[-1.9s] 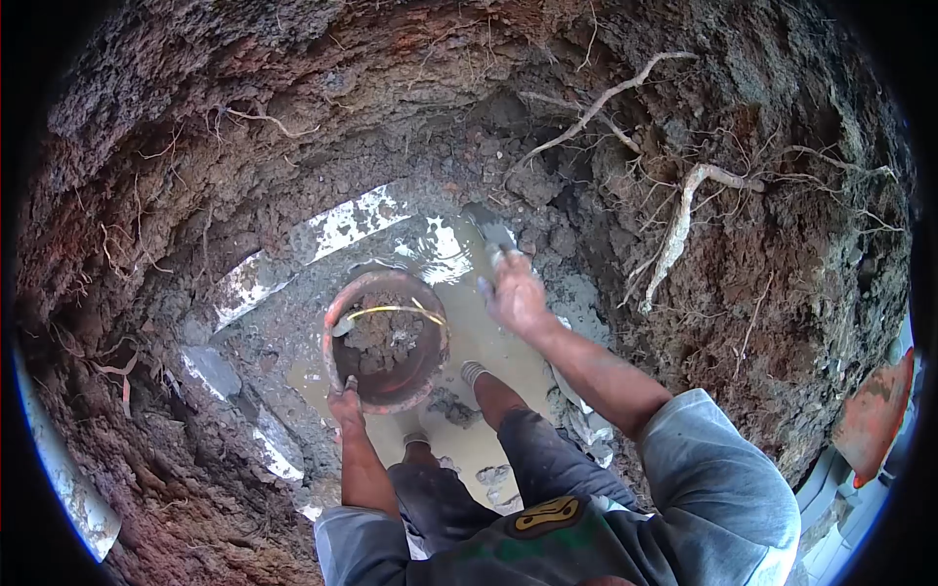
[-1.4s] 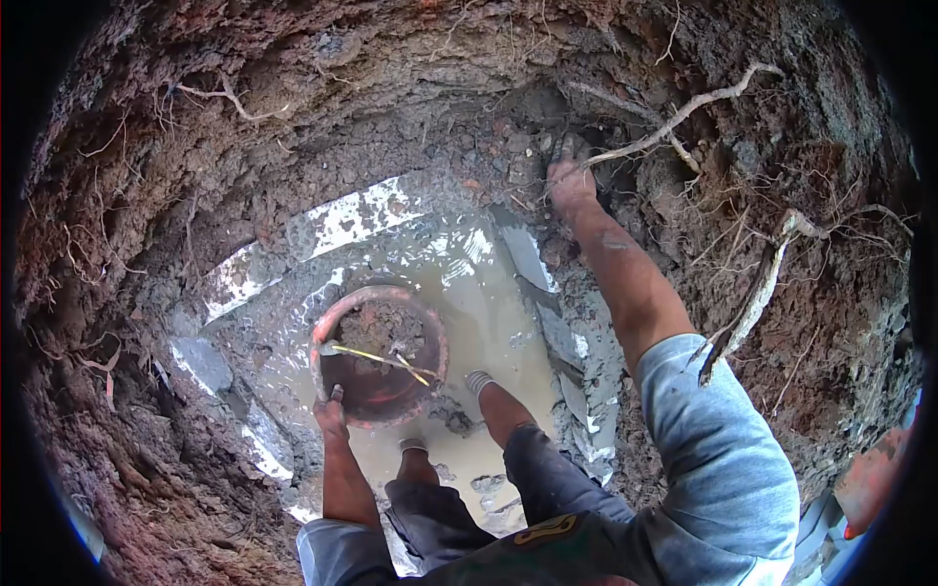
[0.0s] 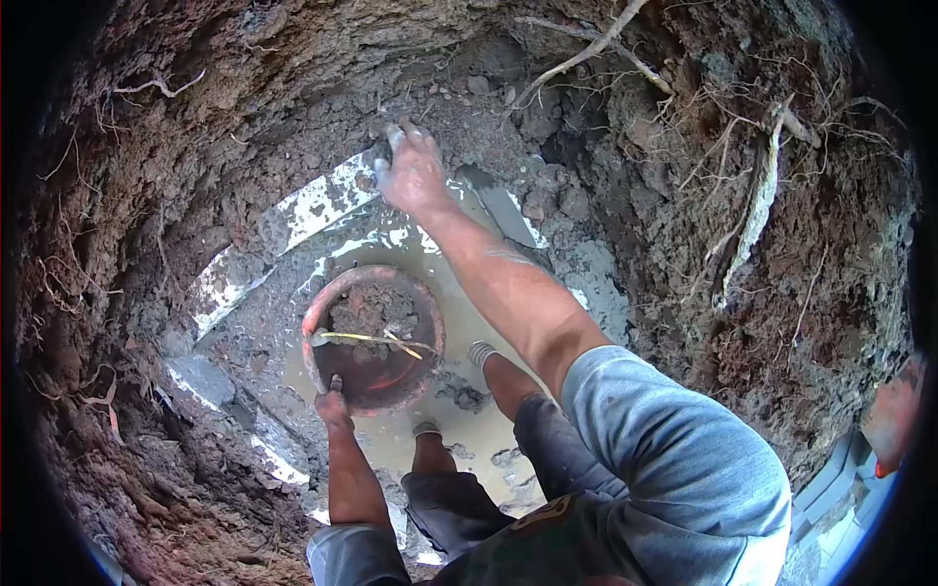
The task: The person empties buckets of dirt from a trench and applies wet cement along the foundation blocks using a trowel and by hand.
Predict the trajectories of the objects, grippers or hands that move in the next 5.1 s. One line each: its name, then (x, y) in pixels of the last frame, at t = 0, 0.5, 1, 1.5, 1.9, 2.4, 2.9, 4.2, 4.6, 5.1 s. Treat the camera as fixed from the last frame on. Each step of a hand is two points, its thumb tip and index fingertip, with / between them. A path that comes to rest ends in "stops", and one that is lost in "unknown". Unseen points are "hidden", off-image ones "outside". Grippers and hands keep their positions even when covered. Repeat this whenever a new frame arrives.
orange dirt bucket with yellow handle: (372, 340) (373, 339) (372, 339) (373, 338) (378, 334) (364, 342) (375, 329) (367, 362) (371, 341) (388, 323)
left hand: (338, 377)/(330, 374) (338, 378)/(331, 377) (338, 376)/(329, 376) (338, 378)/(329, 376) (338, 371)/(332, 368) (319, 389)/(312, 375) (341, 366)/(333, 361) (340, 368)/(333, 362) (343, 366)/(334, 362) (375, 371)/(367, 365)
right hand: (382, 159)/(398, 127) (577, 252)/(574, 226) (570, 236)/(575, 220) (540, 180)/(555, 175) (497, 258)/(501, 237) (365, 341)/(342, 326) (358, 326)/(343, 303) (189, 304)/(183, 285) (350, 314)/(355, 301) (401, 398)/(399, 373)

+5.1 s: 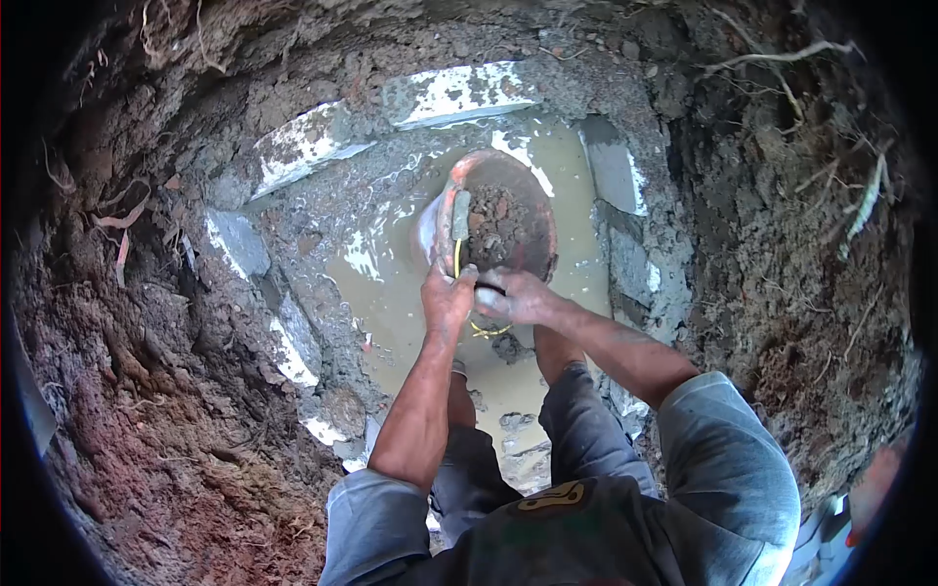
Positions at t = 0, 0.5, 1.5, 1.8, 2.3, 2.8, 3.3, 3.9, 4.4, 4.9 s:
orange dirt bucket with yellow handle: (491, 227) (447, 370) (647, 217) (681, 223) (575, 238) (564, 223) (574, 228) (574, 213) (573, 199) (569, 196)
left hand: (465, 270)/(453, 264) (285, 361)/(307, 354) (528, 182)/(557, 188) (574, 171)/(564, 186) (520, 265)/(513, 236) (518, 251)/(508, 219) (526, 249)/(515, 223) (526, 239)/(518, 210) (525, 224)/(515, 199) (518, 221)/(509, 198)
right hand: (479, 308)/(478, 285) (482, 448)/(480, 429) (715, 291)/(730, 268) (682, 302)/(695, 277) (655, 230)/(659, 195) (680, 230)/(682, 202) (668, 109)/(651, 118) (659, 192)/(692, 212) (658, 119)/(670, 134) (661, 156)/(685, 158)

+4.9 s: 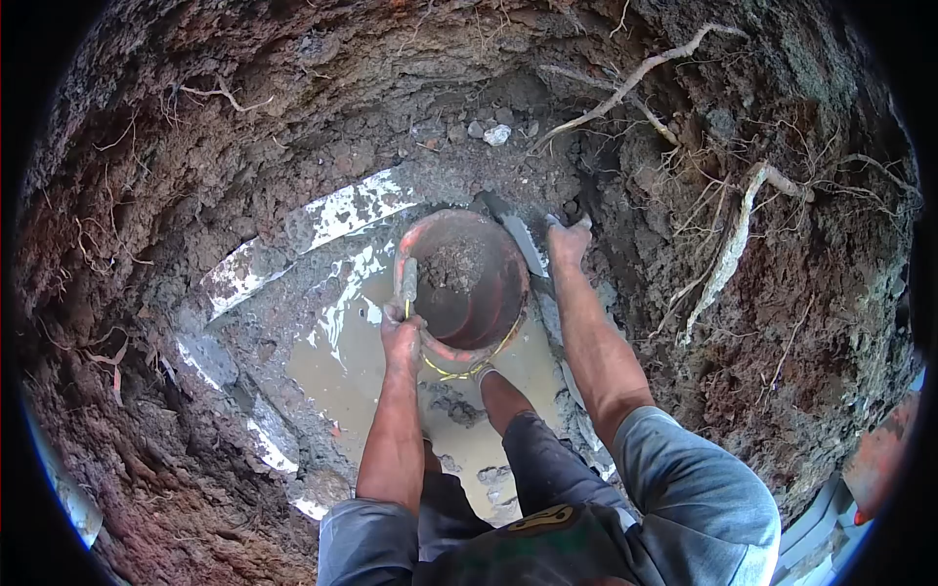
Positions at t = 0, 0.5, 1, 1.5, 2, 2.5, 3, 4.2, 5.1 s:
orange dirt bucket with yellow handle: (462, 286) (451, 291) (420, 306) (341, 384) (315, 457) (260, 485) (216, 447) (301, 475) (333, 471)
left hand: (418, 320)/(408, 300) (408, 332)/(397, 312) (384, 351)/(373, 330) (324, 426)/(308, 409) (310, 504)/(299, 492) (313, 534)/(314, 523) (318, 534)/(321, 527) (330, 505)/(324, 497) (355, 507)/(336, 495)
right hand: (552, 218)/(581, 210) (503, 138)/(527, 138) (407, 150)/(440, 134) (335, 225)/(335, 195) (384, 500)/(369, 490) (221, 457)/(224, 445) (204, 436)/(203, 424) (282, 486)/(274, 458) (182, 309)/(172, 291)

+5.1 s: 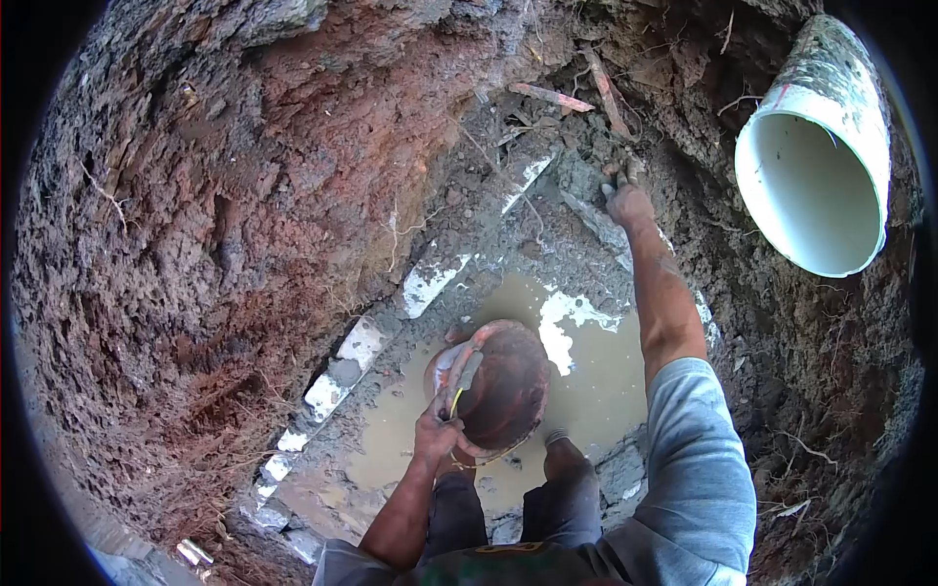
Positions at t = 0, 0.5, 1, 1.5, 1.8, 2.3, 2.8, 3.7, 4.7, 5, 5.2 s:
orange dirt bucket with yellow handle: (491, 387) (471, 432) outside outside outside hidden hidden hidden hidden hidden hidden
left hand: (460, 424)/(448, 393) (478, 433)/(466, 408) (478, 529)/(436, 471) (350, 585)/(348, 560) outside/(362, 582) (396, 560)/(395, 534) (391, 503)/(392, 490) (654, 536)/(656, 505) (574, 550)/(571, 531) (614, 518)/(611, 495) (607, 481)/(602, 458)
right hand: (609, 179)/(620, 164) (594, 319)/(609, 295) (580, 465)/(587, 448) (645, 466)/(644, 443) outside unknown

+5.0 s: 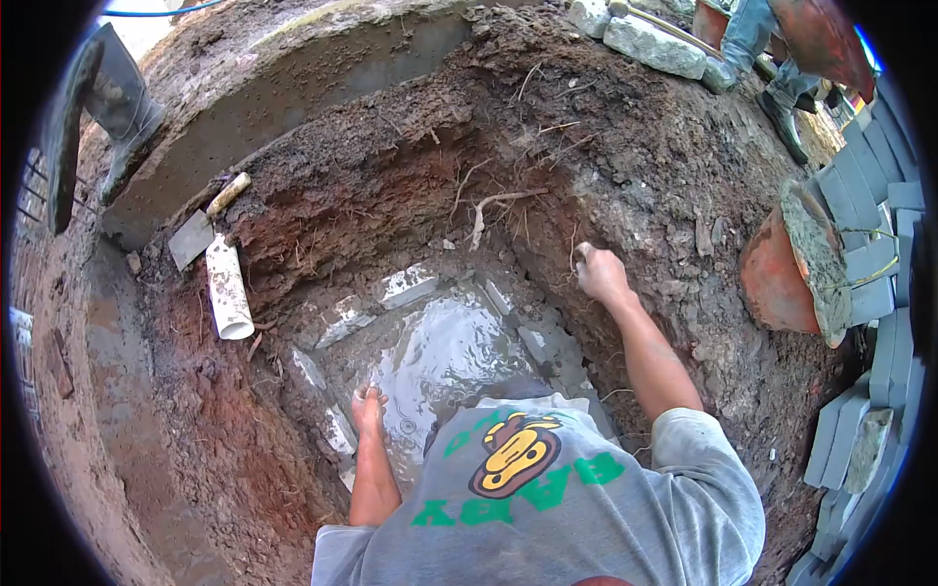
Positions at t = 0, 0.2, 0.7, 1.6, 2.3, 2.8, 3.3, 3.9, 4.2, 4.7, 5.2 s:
trowel with wooden handle: (205, 221) (205, 221) (205, 221) (206, 222) (444, 305) (402, 360) (334, 394) (344, 418) (325, 408) (415, 351) (806, 348)
left hand: (374, 386)/(370, 383) (348, 386)/(346, 384) (333, 378)/(347, 382) (378, 525)/(379, 525) (323, 457)/(325, 455) (351, 463)/(353, 462) (389, 503)/(392, 504) (387, 497)/(391, 498) (387, 488)/(392, 491) (345, 439)/(353, 441) (511, 273)/(511, 273)
right hand: (581, 265)/(583, 253) (568, 322)/(575, 307) (604, 304)/(610, 305) (215, 218)/(209, 207) (456, 328)/(466, 319) (411, 383)/(421, 366) (344, 415)/(347, 401) (348, 442)/(353, 428) (338, 431)/(341, 424) (413, 381)/(425, 369) (755, 395)/(770, 391)

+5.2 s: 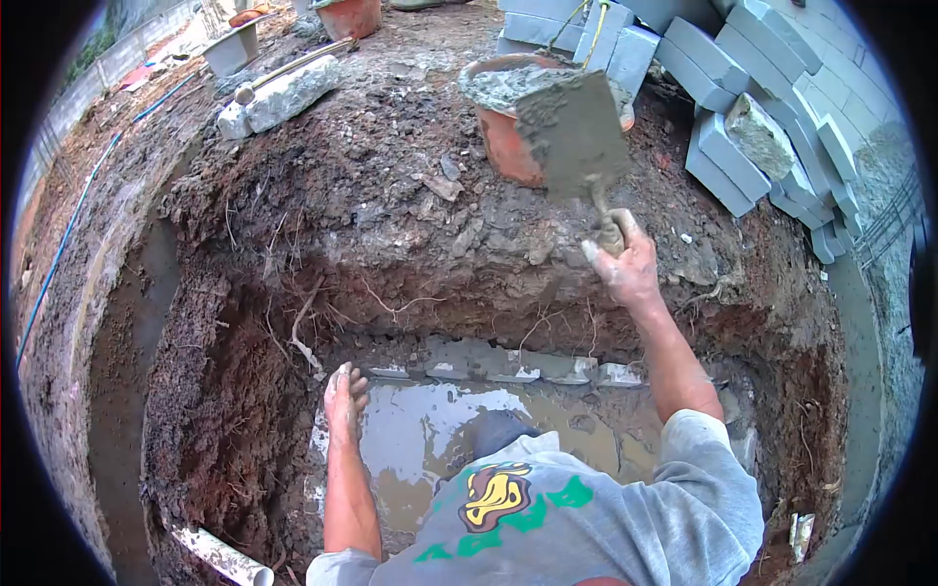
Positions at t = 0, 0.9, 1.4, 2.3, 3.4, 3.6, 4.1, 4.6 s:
orange bucket of wet cement: (516, 120) (516, 120) (524, 108) (386, 438) (426, 466) (444, 467) (447, 464) (452, 462)
trowel with wooden handle: (589, 164) (573, 59) outside (329, 413) (403, 476) (410, 447) (421, 436) (421, 459)
left hand: (342, 370)/(348, 365) (382, 536)/(392, 537) (429, 204)/(448, 215) (352, 528)/(344, 521) (405, 486)/(413, 494) (435, 493)/(436, 494) (433, 506)/(435, 509) (432, 506)/(429, 509)
right hand: (589, 246)/(600, 226) outside outside (349, 427)/(345, 427) (421, 485)/(422, 485) (433, 455)/(434, 452) (437, 428)/(436, 423) (432, 467)/(433, 463)

